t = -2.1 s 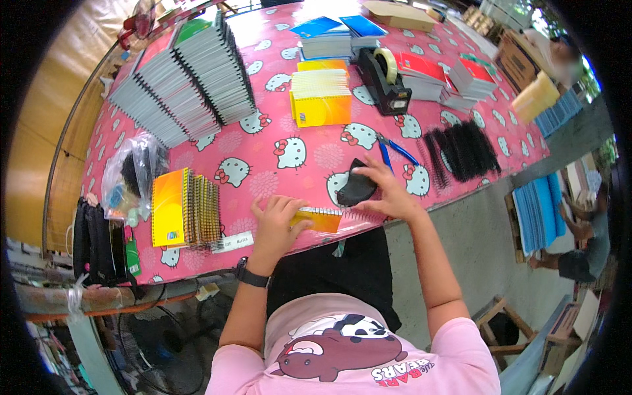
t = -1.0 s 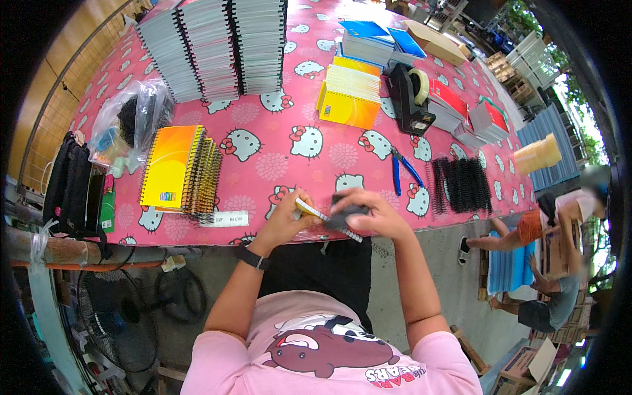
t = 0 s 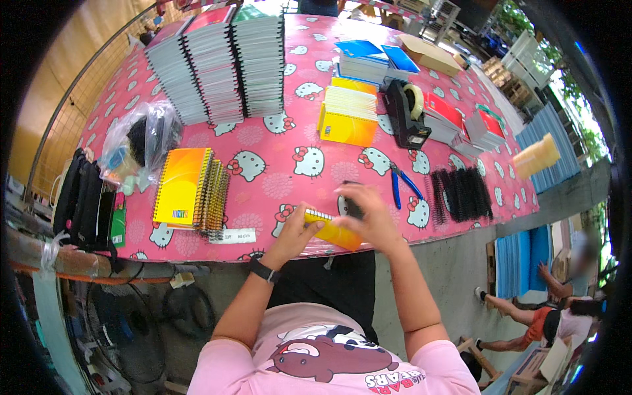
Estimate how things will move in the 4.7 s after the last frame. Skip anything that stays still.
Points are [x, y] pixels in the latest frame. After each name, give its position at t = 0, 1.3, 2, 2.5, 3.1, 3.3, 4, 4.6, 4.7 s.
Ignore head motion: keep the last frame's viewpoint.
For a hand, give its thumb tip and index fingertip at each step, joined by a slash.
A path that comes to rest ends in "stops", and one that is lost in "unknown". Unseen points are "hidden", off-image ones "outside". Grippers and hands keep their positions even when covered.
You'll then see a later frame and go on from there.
yellow spiral notebook: [331, 229] [327, 240] [181, 196] [185, 183] stops
yellow spiral notebook: [349, 129] [349, 129] [349, 129] [355, 130] [338, 166] [321, 209] [332, 219] [321, 214] [322, 212]
black rounded pad: [353, 201] [360, 195] [379, 181] stops
black spiral coil: hidden hidden hidden hidden [433, 192] [428, 193] [376, 224] [366, 225] [366, 225]
left hand: [324, 225]/[316, 216] [316, 230]/[308, 221] [207, 147]/[208, 127] [367, 130]/[369, 122] [331, 160]/[332, 154] [323, 206]/[325, 199] [337, 222]/[336, 215] [350, 228]/[352, 213] [349, 230]/[350, 216]
right hand: [335, 222]/[340, 195] [331, 235]/[336, 208] [363, 197]/[382, 173] [370, 197]/[384, 180] [431, 189]/[433, 185] [426, 189]/[429, 189] [368, 227]/[365, 216] [360, 231]/[357, 202] [361, 233]/[358, 203]

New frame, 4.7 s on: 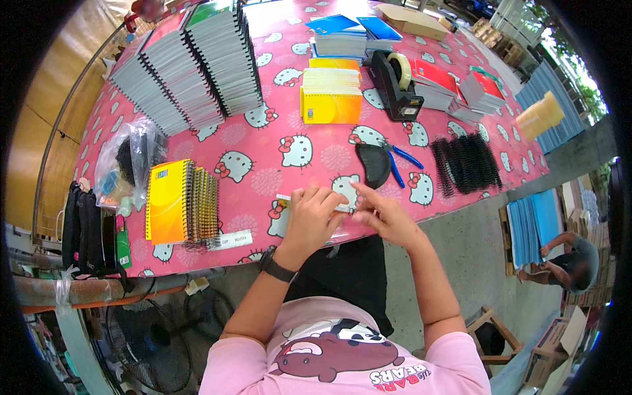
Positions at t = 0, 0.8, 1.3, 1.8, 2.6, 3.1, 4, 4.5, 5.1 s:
yellow spiral notebook: [314, 203] [315, 210] [317, 218] [312, 235] [320, 214] [314, 211] [322, 214] [324, 218] [338, 216]
black rounded pad: [374, 164] [358, 172] [377, 199] [360, 191] [373, 190] [362, 224] [359, 221] [335, 207] [348, 174]
black spiral coil: [362, 211] [365, 222] [360, 223] [346, 225] [354, 230] [338, 224] [336, 222] [342, 226] [339, 203]
left hand: [345, 218]/[343, 203] [344, 224]/[343, 212] [331, 222]/[323, 208] [322, 210]/[321, 202] [327, 227]/[330, 212] [328, 225]/[290, 177] [335, 229]/[308, 196] [337, 229]/[308, 199] [335, 211]/[321, 193]
right hand: [357, 220]/[350, 188] [356, 194]/[360, 152] [398, 208]/[365, 199] [364, 205]/[354, 183] [400, 188]/[362, 184] [369, 233]/[353, 219] [358, 229]/[350, 212] [337, 215]/[332, 201] [331, 217]/[332, 192]

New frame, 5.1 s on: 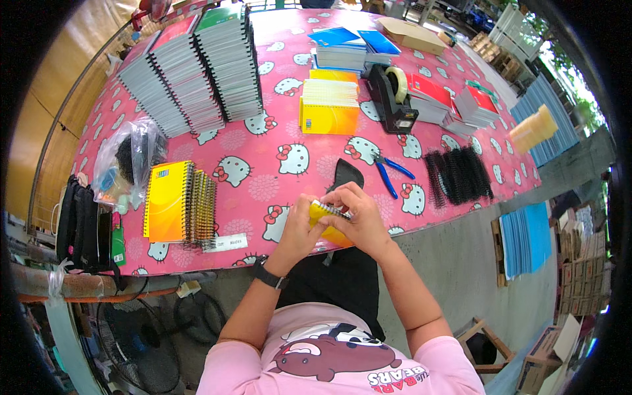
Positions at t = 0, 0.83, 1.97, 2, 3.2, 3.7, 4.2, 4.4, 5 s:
yellow spiral notebook: [332, 223] [326, 232] [236, 219] [208, 209] [167, 199] stops
black spiral coil: [334, 210] [334, 223] [237, 194] [204, 179] [182, 196] hidden hidden hidden hidden
left hand: [329, 218]/[316, 200] [326, 228]/[318, 222] [208, 218]/[192, 206] [176, 214]/[161, 201] [182, 223]/[153, 208] [150, 228]/[158, 216] [129, 245]/[116, 243] [114, 233]/[107, 225] [108, 238]/[105, 234]
right hand: [325, 223]/[327, 199] [326, 229]/[333, 218] [325, 229]/[336, 189] [333, 223]/[346, 182] [358, 208]/[361, 198] [360, 207]/[363, 198] [363, 210]/[363, 201] [362, 209]/[361, 202] [355, 214]/[358, 209]

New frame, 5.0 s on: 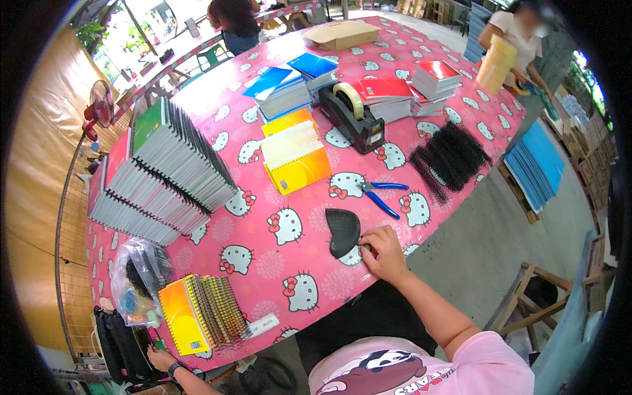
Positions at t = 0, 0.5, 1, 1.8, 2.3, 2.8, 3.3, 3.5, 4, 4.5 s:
small green card: [160, 347] [160, 347] [169, 352] [175, 346] stops
left hand: [153, 348]/[149, 346] [158, 353]/[157, 353] [167, 356]/[162, 357] [162, 351]/[152, 356] [159, 371]/[152, 363] [163, 369]/[156, 360] [158, 367]/[148, 356] [155, 366]/[148, 358] [159, 376]/[150, 371] [170, 370]/[155, 373]

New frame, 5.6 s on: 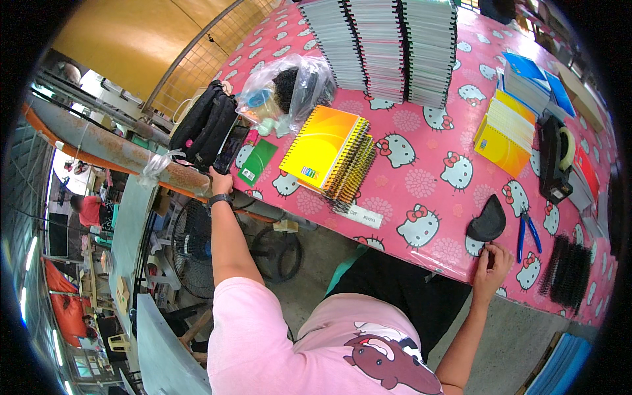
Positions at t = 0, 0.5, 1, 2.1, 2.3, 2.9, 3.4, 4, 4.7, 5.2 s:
left hand: [228, 174]/[208, 167] [220, 175]/[214, 157] [226, 171]/[213, 158] [242, 170]/[216, 169] [236, 171]/[213, 166] [244, 170]/[229, 168] [224, 172]/[214, 164] [236, 172]/[216, 170] stops

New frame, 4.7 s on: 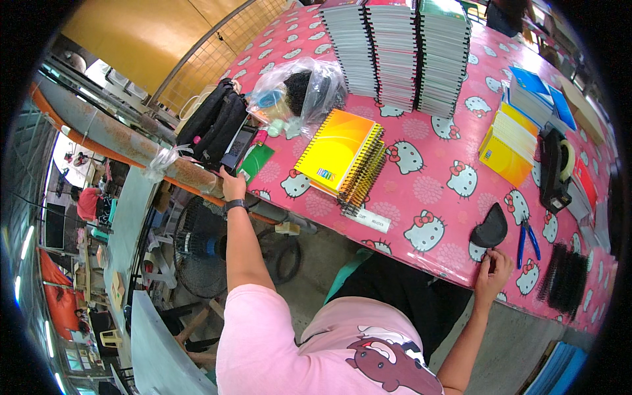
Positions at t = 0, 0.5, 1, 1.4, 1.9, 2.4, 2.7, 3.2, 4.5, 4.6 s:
left hand: [240, 172]/[222, 166] [241, 172]/[219, 167] [241, 171]/[227, 166] [241, 171]/[218, 166] [241, 172]/[222, 166] [240, 172]/[220, 167] [241, 173]/[220, 168] [235, 174]/[215, 169] [290, 165]/[271, 158] [290, 164]/[270, 157]
right hand: [488, 257]/[491, 254] [489, 257]/[492, 254] [490, 256]/[492, 254] [491, 255]/[493, 252] [491, 257]/[492, 254] [490, 256]/[492, 254] [490, 257]/[492, 254] [491, 257]/[492, 254] [501, 265]/[503, 264] [502, 265]/[504, 267]

